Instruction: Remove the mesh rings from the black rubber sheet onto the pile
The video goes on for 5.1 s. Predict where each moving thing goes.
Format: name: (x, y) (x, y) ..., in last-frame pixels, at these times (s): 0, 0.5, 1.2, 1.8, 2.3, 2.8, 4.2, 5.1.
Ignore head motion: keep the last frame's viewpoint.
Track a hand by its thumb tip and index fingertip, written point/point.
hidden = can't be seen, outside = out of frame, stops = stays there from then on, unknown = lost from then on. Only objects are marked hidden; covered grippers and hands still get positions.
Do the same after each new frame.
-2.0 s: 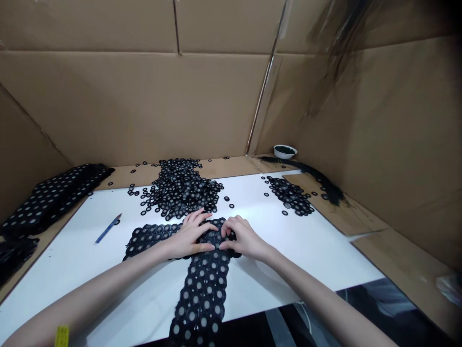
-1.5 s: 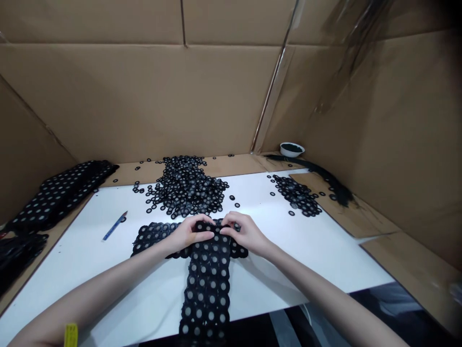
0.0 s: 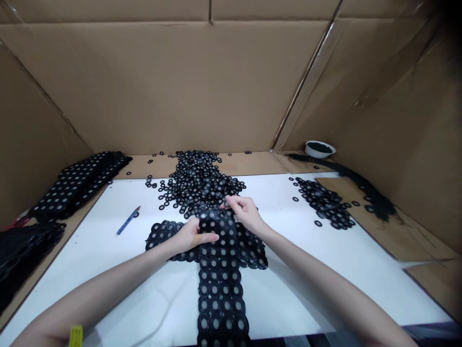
left hand: (219, 240)/(217, 233) (219, 238)/(215, 237) (219, 241)/(218, 233) (218, 240)/(214, 236) (218, 239)/(212, 237) (217, 238)/(213, 235) (215, 232)/(214, 231) (211, 225)/(203, 230)
right hand: (228, 195)/(225, 209) (226, 206)/(226, 211) (218, 225)/(228, 237) (218, 222)/(233, 231) (218, 220)/(233, 230) (220, 217)/(221, 231) (217, 226)/(222, 229) (217, 225)/(221, 221)

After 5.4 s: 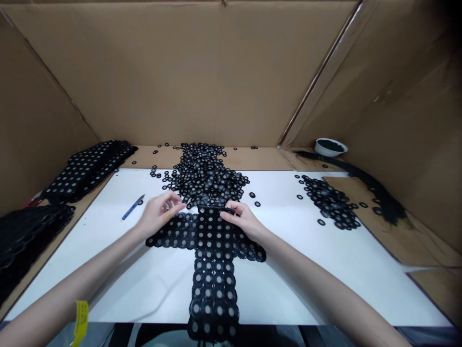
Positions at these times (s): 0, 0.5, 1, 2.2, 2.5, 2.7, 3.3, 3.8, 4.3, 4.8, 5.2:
blue pencil-like tool: (133, 207) (133, 207) (144, 190) (209, 200) (211, 199) (212, 199) (216, 205) (216, 198) stops
left hand: (184, 204)/(181, 203) (139, 206)/(132, 202) (149, 190)/(149, 187) (217, 205)/(211, 215) (220, 204)/(215, 213) (220, 204)/(216, 212) (222, 208)/(222, 212) (224, 202)/(223, 209) stops

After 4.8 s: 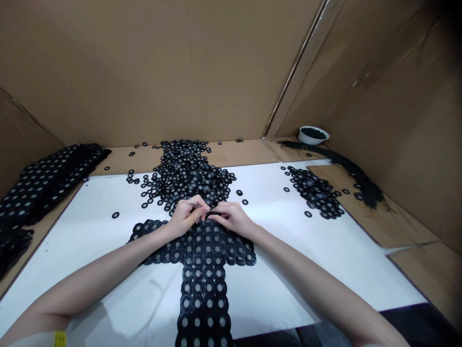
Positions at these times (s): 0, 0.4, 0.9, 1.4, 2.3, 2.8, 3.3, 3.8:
blue pencil-like tool: (197, 206) (198, 209) (199, 210) (199, 210) (198, 213) (204, 213) (198, 210) (169, 201)
left hand: (206, 208)/(207, 213) (208, 209)/(209, 215) (209, 211)/(210, 216) (208, 211)/(210, 216) (208, 214)/(210, 218) (215, 214)/(214, 219) (212, 211)/(211, 214) (183, 198)/(185, 199)
right hand: (209, 217)/(211, 219) (210, 217)/(212, 220) (210, 217)/(212, 221) (209, 218)/(211, 219) (215, 207)/(213, 209) (216, 205)/(216, 209) (216, 200)/(215, 206) (217, 196)/(215, 201)

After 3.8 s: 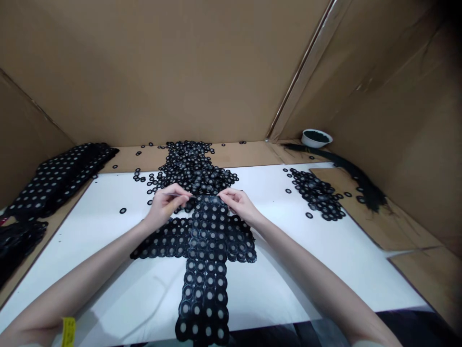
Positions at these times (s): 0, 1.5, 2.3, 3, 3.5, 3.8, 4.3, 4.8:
blue pencil-like tool: (175, 198) (114, 217) stops
left hand: (188, 196)/(190, 197) (188, 224)/(192, 204) (205, 214)/(202, 199) (208, 222)/(210, 224) (202, 215)/(192, 224) (199, 210)/(182, 219) (202, 215)/(191, 220) (204, 220)/(195, 226)
right hand: (221, 195)/(219, 200) (208, 214)/(205, 211) (210, 211)/(208, 203) (211, 217)/(205, 209) (219, 195)/(226, 211) (241, 177)/(231, 187) (202, 203)/(202, 192) (201, 202)/(199, 209)

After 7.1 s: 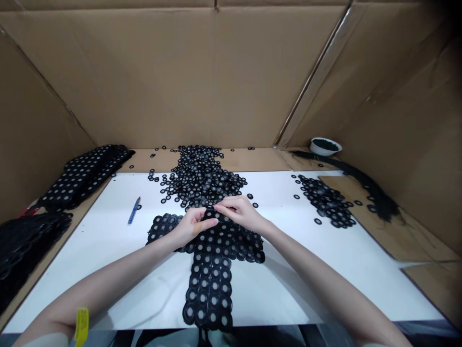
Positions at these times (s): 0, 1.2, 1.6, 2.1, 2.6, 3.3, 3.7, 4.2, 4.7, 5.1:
black perforated rubber sheet: (212, 257) (212, 255) (212, 253) (212, 233) (211, 219) (282, 235) (290, 241) (228, 238) (237, 242) (237, 242)
black perforated rubber sheet: (192, 244) (192, 244) (192, 244) (192, 244) (192, 244) (206, 238) (210, 236) (171, 207) (189, 218) (207, 228)
left hand: (218, 221)/(214, 224) (205, 235)/(217, 207) (200, 232)/(212, 204) (197, 219)/(206, 189) (198, 212)/(207, 182) (205, 240)/(209, 221) (206, 220)/(204, 217) (166, 178)/(155, 174) (176, 200)/(166, 192) (200, 222)/(191, 214)
right hand: (216, 207)/(219, 216) (319, 173)/(316, 175) (312, 183)/(310, 185) (286, 185)/(283, 188) (238, 201)/(231, 209) (286, 210)/(284, 198) (296, 229)/(283, 204) (248, 215)/(247, 201) (270, 229)/(270, 240) (253, 216)/(230, 212)

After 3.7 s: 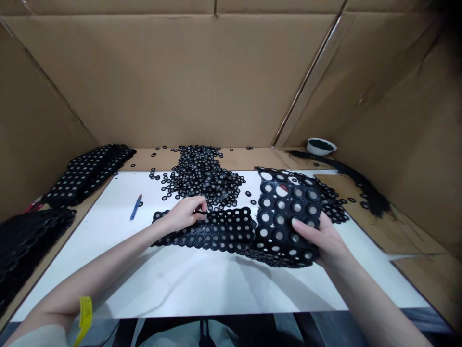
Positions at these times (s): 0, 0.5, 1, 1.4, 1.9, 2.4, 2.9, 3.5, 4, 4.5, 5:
black perforated rubber sheet: (285, 231) (227, 232) (237, 235) stops
black perforated rubber sheet: (211, 229) (175, 200) (192, 208) (209, 216) (207, 204) (210, 209) (216, 212) (216, 213) (216, 208) (213, 208) (211, 211)
left hand: (206, 216)/(204, 213) (170, 174)/(159, 170) (180, 192)/(169, 186) (201, 213)/(193, 206) (194, 194)/(191, 180) (226, 188)/(236, 169) (238, 196)/(243, 185) (232, 184)/(228, 193) (208, 155)/(220, 167) (212, 191)/(223, 182) (216, 198)/(224, 189)
right hand: (290, 219)/(279, 198) (247, 209)/(245, 197) (268, 223)/(268, 234) (251, 208)/(230, 205) (233, 189)/(227, 178) (228, 196)/(224, 193) (228, 208)/(232, 206) (225, 205)/(226, 208) (222, 206)/(231, 214) (223, 207)/(222, 204) (218, 206)/(215, 201)

